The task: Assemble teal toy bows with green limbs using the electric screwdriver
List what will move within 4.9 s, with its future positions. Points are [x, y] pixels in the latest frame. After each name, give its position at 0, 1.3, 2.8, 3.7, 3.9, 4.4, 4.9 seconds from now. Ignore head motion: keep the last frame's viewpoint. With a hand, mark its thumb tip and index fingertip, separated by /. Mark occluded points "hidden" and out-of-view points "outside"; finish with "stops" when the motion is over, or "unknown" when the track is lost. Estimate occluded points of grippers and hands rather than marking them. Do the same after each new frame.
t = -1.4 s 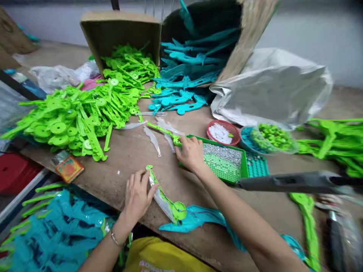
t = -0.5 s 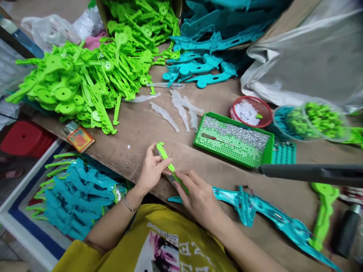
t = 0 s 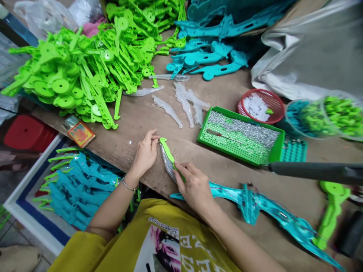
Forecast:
green limb cover: [174, 164] [184, 174] [189, 165] [187, 162] stops
green limb with clear blade: [169, 166] [176, 176] [180, 166] [171, 162] stops
teal bow body with wiring: [250, 201] [250, 201] [250, 201] [279, 197] [263, 189] [246, 190] [241, 188]
teal bow cover shell: [201, 58] [201, 58] [201, 58] [201, 58] [201, 58] [195, 66] [184, 71]
left hand: [156, 140]/[158, 131] [169, 144]/[166, 141] [205, 192]/[190, 175] [187, 78]/[184, 66] [180, 64]/[177, 60] [188, 98]/[177, 98] [197, 54]/[190, 62]
right hand: [175, 170]/[172, 163] [165, 161]/[167, 162] [195, 183]/[191, 177] [219, 185]/[212, 178] [250, 197]/[244, 190] [273, 201]/[259, 194] [354, 121]/[337, 117]

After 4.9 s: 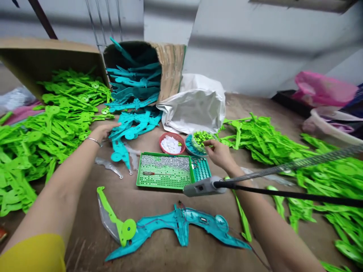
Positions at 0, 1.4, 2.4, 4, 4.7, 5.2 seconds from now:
teal bow cover shell: [117, 133] [80, 138] [130, 159] [136, 163] [154, 166] [166, 167]
left hand: [122, 123]/[121, 127] [82, 118]/[86, 121] [104, 146]/[110, 150] [117, 149]/[123, 156] [133, 154]/[142, 160] [148, 152]/[156, 158]
right hand: [207, 148]/[203, 146] [204, 136]/[206, 132] [183, 156]/[180, 154] [201, 135]/[197, 136] [184, 130]/[178, 130] [139, 144]/[138, 143]

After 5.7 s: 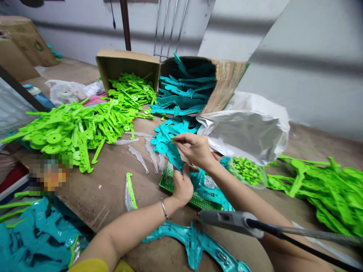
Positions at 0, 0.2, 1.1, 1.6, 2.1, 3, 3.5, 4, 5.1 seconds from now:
teal bow cover shell: [196, 180] [197, 180] [199, 183] [201, 186] [178, 175] [185, 176] stops
teal bow cover shell: hidden hidden hidden hidden [173, 134] [176, 129] [171, 130] [159, 151] [174, 169]
small green plastic insert: hidden hidden hidden hidden hidden hidden hidden [246, 261] [175, 236]
left hand: [188, 161]/[194, 172] [189, 162]/[195, 173] [191, 167]/[198, 178] [196, 172]/[204, 186] [172, 162]/[169, 166] [181, 140]/[179, 132] [168, 135]/[171, 135] [161, 165]/[163, 171] [176, 199]/[176, 182]
right hand: [175, 142]/[171, 140] [175, 142]/[172, 140] [179, 144]/[176, 142] [177, 150]/[171, 151] [215, 148]/[213, 141] [262, 170]/[255, 167] [246, 165]/[247, 162] [220, 255]/[213, 240] [178, 242]/[171, 238]

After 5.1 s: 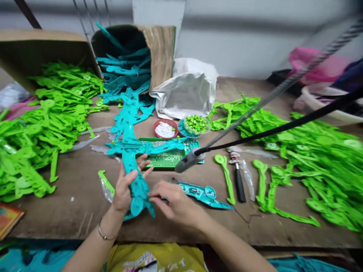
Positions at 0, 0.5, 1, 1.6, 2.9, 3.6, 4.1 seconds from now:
teal bow cover shell: [128, 147] [134, 151] [139, 167] [141, 169] [129, 143] [117, 129] [139, 146]
small green plastic insert: [149, 198] [148, 207] [142, 229] [144, 227] [93, 188] hidden hidden
small green plastic insert: hidden hidden [195, 119] [164, 122] hidden hidden hidden
left hand: [139, 170]/[137, 157] [136, 161]/[140, 168] [138, 164]/[139, 159] [142, 166]/[141, 157] [127, 143]/[127, 139] [103, 117]/[104, 113] [143, 145]/[134, 151]
right hand: [151, 201]/[146, 201] [207, 125]/[203, 126] [194, 121]/[193, 121] [164, 125]/[166, 129] [186, 109]/[185, 113] [193, 123]/[194, 124] [196, 124]/[198, 126]

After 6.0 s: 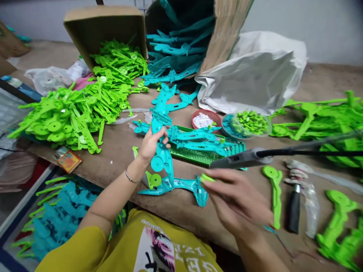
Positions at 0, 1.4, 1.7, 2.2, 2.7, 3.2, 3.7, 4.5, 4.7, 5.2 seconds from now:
teal bow cover shell: [161, 121] [172, 126] [170, 135] [176, 149] [181, 154] stops
small green plastic insert: [207, 178] [191, 178] [186, 188] [189, 205] [189, 208] [189, 208] [190, 208] [188, 205] [188, 205] [185, 205]
small green plastic insert: hidden hidden hidden hidden hidden hidden [204, 105] [212, 103] [210, 106] [207, 106]
left hand: [166, 128]/[162, 130] [176, 143]/[171, 135] [172, 144]/[168, 139] [183, 146]/[178, 137] [190, 148]/[189, 144] [191, 148]/[191, 149] [191, 147]/[190, 149] [191, 147]/[190, 147] [191, 147]/[190, 147] [191, 149]/[190, 150]
right hand: [197, 180]/[194, 177] [279, 126]/[272, 124] [255, 122]/[250, 120] [235, 109]/[231, 103] [204, 109]/[207, 105] [211, 114]/[211, 115] [209, 106]/[204, 107] [212, 106]/[212, 103] [212, 107]/[211, 105] [209, 108]/[210, 106]

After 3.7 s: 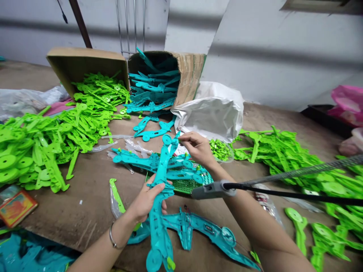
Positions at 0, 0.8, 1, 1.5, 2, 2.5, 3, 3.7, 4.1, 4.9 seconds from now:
teal bow cover shell: [174, 173] [174, 173] [174, 173] [174, 173] [174, 173] [174, 173] [174, 173] [159, 178] [157, 170] [156, 144]
teal bow cover shell: [154, 162] [154, 162] [154, 162] [154, 162] [154, 162] [154, 162] [154, 162] [159, 170] [155, 162] [159, 139]
teal bow cover shell: [159, 189] [159, 188] [160, 187] [159, 190] [160, 185] [122, 155] [151, 164] [153, 161] [151, 155] [159, 134]
small green plastic insert: [171, 263] [169, 258] [168, 258] [165, 261] [169, 254] hidden hidden hidden hidden hidden
small green plastic insert: [178, 139] [184, 138] [183, 140] [180, 140] [180, 137] [164, 174] hidden hidden hidden hidden
left hand: [169, 182]/[169, 181] [169, 182]/[169, 179] [169, 182]/[169, 179] [169, 185]/[170, 183] [168, 182]/[169, 177] [114, 147]/[126, 142] [155, 163]/[145, 157] [140, 171]/[154, 159] [139, 160]/[151, 153] [147, 143]/[152, 130]
right hand: [182, 140]/[178, 141] [185, 141]/[185, 138] [185, 142]/[184, 139] [182, 142]/[183, 140] [181, 140]/[182, 137] [217, 145]/[218, 142] [230, 161]/[231, 159] unknown

